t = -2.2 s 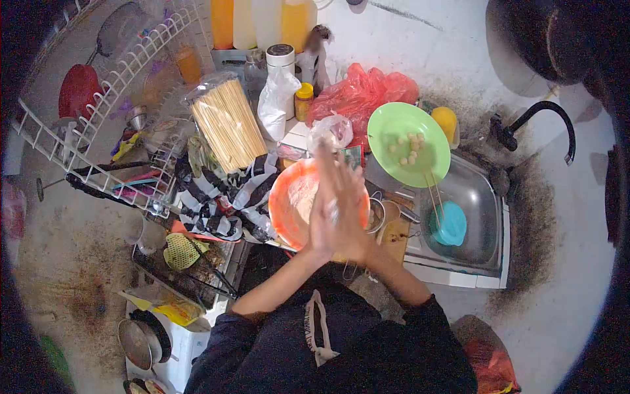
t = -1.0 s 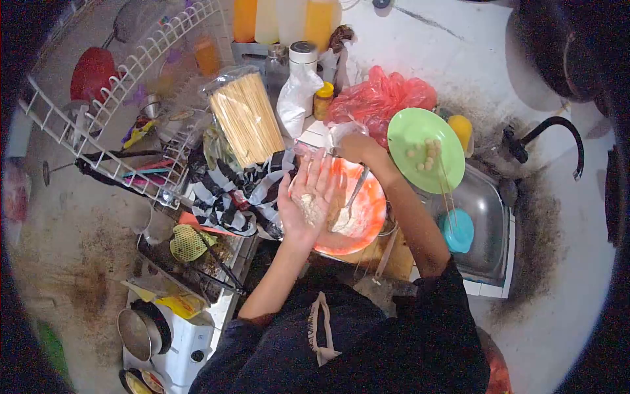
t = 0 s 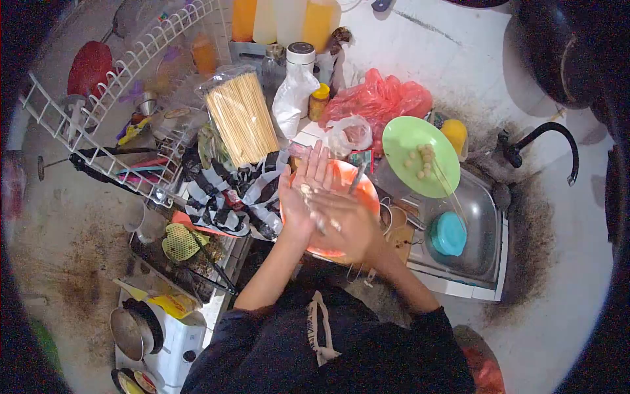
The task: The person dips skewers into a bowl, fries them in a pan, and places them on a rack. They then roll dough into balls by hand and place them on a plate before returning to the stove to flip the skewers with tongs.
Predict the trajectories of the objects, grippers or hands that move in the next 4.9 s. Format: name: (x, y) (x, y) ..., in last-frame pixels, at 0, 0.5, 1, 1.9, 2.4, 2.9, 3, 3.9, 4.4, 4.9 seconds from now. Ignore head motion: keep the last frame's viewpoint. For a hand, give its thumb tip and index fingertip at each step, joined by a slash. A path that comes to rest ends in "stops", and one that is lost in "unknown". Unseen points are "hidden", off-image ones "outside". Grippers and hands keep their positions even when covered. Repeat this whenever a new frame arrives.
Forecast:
small dough ball: (306, 191) (320, 197) hidden hidden hidden hidden hidden hidden hidden hidden
left hand: (289, 165)/(310, 146) (306, 167)/(327, 149) (288, 170)/(321, 149) (286, 170)/(321, 149) (306, 181)/(334, 159) (311, 192)/(329, 165) (311, 183)/(330, 161) (316, 173)/(342, 157) (303, 170)/(331, 142) (303, 183)/(328, 145)
right hand: (320, 218)/(316, 198) (322, 202)/(326, 167) (299, 235)/(297, 190) (309, 225)/(326, 172) (330, 195)/(352, 149) (359, 197)/(354, 153) (359, 198)/(357, 152) (328, 198)/(355, 157) (313, 223)/(347, 176) (324, 222)/(363, 174)

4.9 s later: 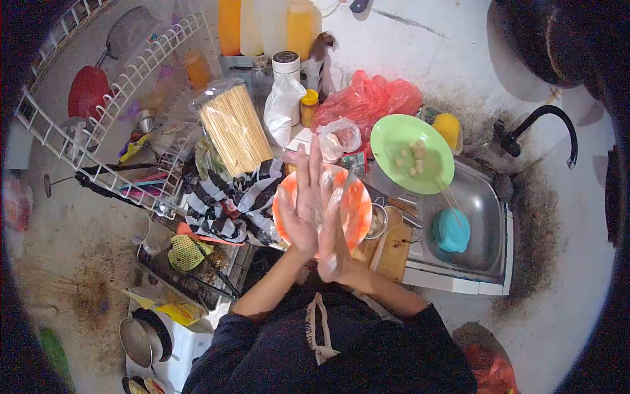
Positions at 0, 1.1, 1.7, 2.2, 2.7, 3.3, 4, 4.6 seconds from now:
left hand: (284, 188)/(310, 150) (282, 186)/(327, 161) (362, 129)/(392, 122) (389, 97)/(411, 98) (372, 78)/(386, 79) (324, 135)/(347, 121) (274, 192)/(276, 173) (282, 183)/(300, 170)
right hand: (306, 223)/(340, 174) (305, 212)/(326, 160) (383, 160)/(398, 108) (396, 112)/(412, 88) (414, 100)/(414, 94) (369, 133)/(371, 106) (322, 188)/(315, 178) (307, 152)/(328, 147)

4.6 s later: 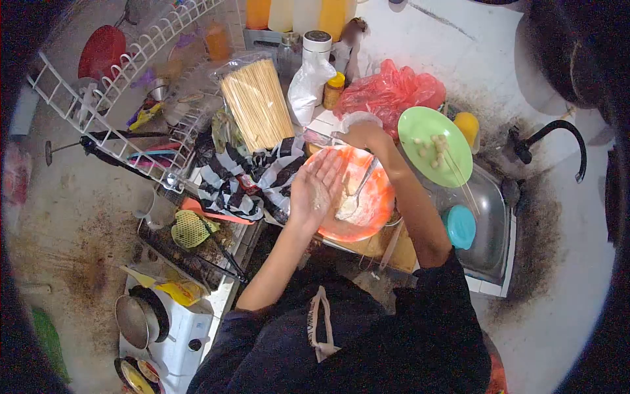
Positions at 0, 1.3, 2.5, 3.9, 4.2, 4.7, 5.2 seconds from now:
left hand: (310, 161)/(328, 150) (327, 166)/(349, 146) (331, 156)/(353, 132) (292, 155)/(307, 138) (347, 187)/(346, 152) (350, 197)/(351, 182) (354, 192)/(349, 181)
right hand: (332, 133)/(352, 131) (330, 198)/(340, 156) (321, 208)/(331, 159) (348, 199)/(341, 195) (349, 195)/(348, 189) (358, 190)/(353, 181) (366, 190)/(366, 180)

